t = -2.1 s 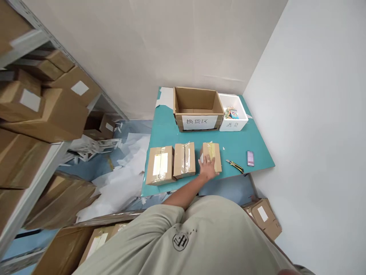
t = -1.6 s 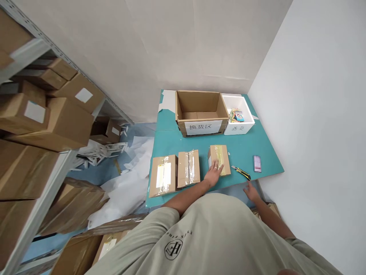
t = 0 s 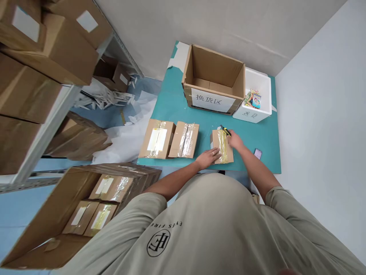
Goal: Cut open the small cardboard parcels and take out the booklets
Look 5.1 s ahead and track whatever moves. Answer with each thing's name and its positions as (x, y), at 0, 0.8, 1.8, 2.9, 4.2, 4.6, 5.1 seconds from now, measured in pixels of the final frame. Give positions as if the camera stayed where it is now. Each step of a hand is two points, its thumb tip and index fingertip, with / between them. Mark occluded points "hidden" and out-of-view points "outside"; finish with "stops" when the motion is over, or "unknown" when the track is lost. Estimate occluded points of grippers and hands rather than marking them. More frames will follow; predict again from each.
yellow and black utility knife: (226, 131) (225, 134) (228, 147) (234, 157) (240, 157) (243, 158) (244, 160)
left hand: (213, 163)/(221, 156) (220, 164)/(226, 157) (222, 165)/(225, 157) (216, 150)/(224, 143) (210, 151)/(216, 143) stops
right hand: (228, 135)/(228, 131) (224, 136)/(224, 132) (229, 152)/(229, 145) (236, 161)/(232, 153) (242, 160)/(235, 154) (244, 161)/(239, 155) (243, 164)/(239, 157)

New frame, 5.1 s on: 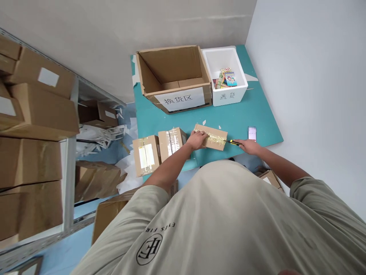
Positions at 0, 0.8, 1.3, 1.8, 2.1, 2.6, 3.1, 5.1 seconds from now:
yellow and black utility knife: (236, 142) (241, 136) (229, 137) (229, 138) (229, 139) (231, 139) (231, 137) (229, 135)
left hand: (205, 147)/(208, 137) (203, 145)/(201, 135) (207, 145)/(203, 132) (206, 144)/(207, 122) stops
right hand: (239, 145)/(234, 140) (242, 139)/(241, 134) (229, 139)/(228, 134) (228, 140)/(228, 135) (229, 141)/(227, 135) (231, 141)/(229, 136) (231, 141)/(229, 136) (229, 137)/(227, 133)

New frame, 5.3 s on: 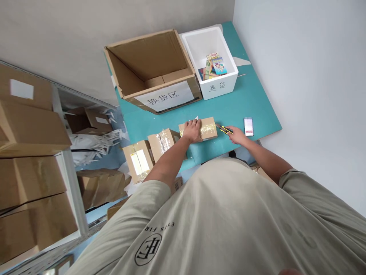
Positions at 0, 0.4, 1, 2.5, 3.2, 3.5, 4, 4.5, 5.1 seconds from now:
small cardboard parcel with yellowish tape: (198, 130) (198, 130) (199, 129) (200, 133) (201, 133) (199, 134) (197, 138) (198, 135) (199, 132)
yellow and black utility knife: (225, 130) (225, 130) (226, 133) (220, 122) (228, 137) (229, 134) (231, 139) (234, 141) (227, 139)
left hand: (201, 140)/(200, 119) (202, 139)/(200, 118) (203, 140)/(201, 119) (215, 141)/(213, 134) (211, 145)/(211, 136) (212, 141)/(208, 138) (206, 143)/(209, 134) (209, 139)/(210, 140) (209, 134)/(211, 134)
right hand: (225, 132)/(223, 128) (224, 133)/(222, 129) (228, 136)/(224, 131) (220, 126)/(219, 121) (230, 140)/(225, 136) (231, 139)/(227, 134) (232, 141)/(231, 137) (231, 144)/(233, 141) (231, 143)/(226, 137)

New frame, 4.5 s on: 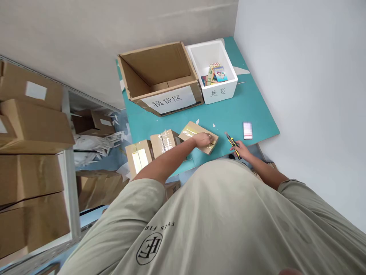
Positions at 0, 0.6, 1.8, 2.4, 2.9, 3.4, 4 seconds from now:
small cardboard parcel with yellowish tape: (198, 137) (200, 135) (198, 135) (207, 125) (204, 122) (193, 131) (194, 132)
yellow and black utility knife: (233, 144) (227, 142) (241, 144) (235, 141) (230, 138) (223, 136) (218, 132)
left hand: (209, 141)/(210, 143) (209, 137)/(211, 137) (206, 132)/(203, 126) (204, 137)/(197, 120) (201, 131)/(208, 129) (197, 141)/(201, 132) (199, 144)/(202, 134)
right hand: (231, 147)/(232, 144) (230, 146)/(225, 140) (242, 149)/(239, 143) (235, 145)/(234, 141) (229, 143)/(227, 138) (225, 141)/(220, 133) (220, 137)/(214, 132)

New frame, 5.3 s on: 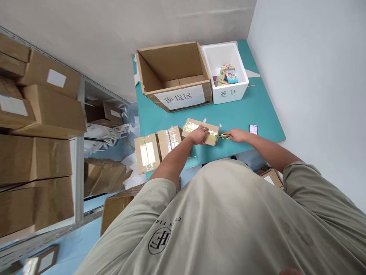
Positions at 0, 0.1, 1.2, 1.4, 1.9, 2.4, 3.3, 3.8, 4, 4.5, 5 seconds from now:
small cardboard parcel with yellowish tape: (201, 132) (201, 132) (202, 131) (200, 134) (200, 134) (201, 136) (201, 139) (201, 140) stops
yellow and black utility knife: (226, 136) (227, 136) (227, 143) (230, 142) (229, 143) (229, 143) (226, 140) stops
left hand: (205, 145)/(208, 137) (204, 145)/(208, 137) (205, 142)/(206, 136) (209, 141)/(205, 139) (208, 137)/(213, 127) (209, 138)/(212, 130) (210, 138)/(213, 130) (211, 138)/(212, 132) stops

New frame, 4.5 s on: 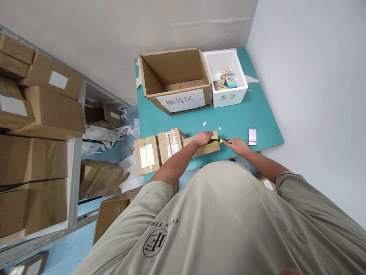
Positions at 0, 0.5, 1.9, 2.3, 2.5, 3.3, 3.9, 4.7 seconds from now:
small cardboard parcel with yellowish tape: (202, 144) (202, 145) (203, 144) (203, 144) (203, 143) (211, 153) (210, 150) (210, 150)
yellow and black utility knife: (225, 141) (226, 142) (238, 151) (238, 155) (238, 154) (238, 152) (231, 148) (231, 150)
left hand: (211, 139)/(211, 134) (210, 138)/(211, 135) (191, 138)/(190, 141) (207, 154)/(203, 134) (204, 154)/(204, 134) (212, 142)/(209, 138) (204, 170)/(203, 150) (199, 142)/(196, 144)
right hand: (232, 145)/(223, 141) (233, 146)/(224, 142) (236, 149)/(236, 145) (236, 153)/(237, 150) (236, 154)/(237, 151) (235, 151)/(237, 147) (229, 147)/(229, 142) (229, 148)/(230, 144)

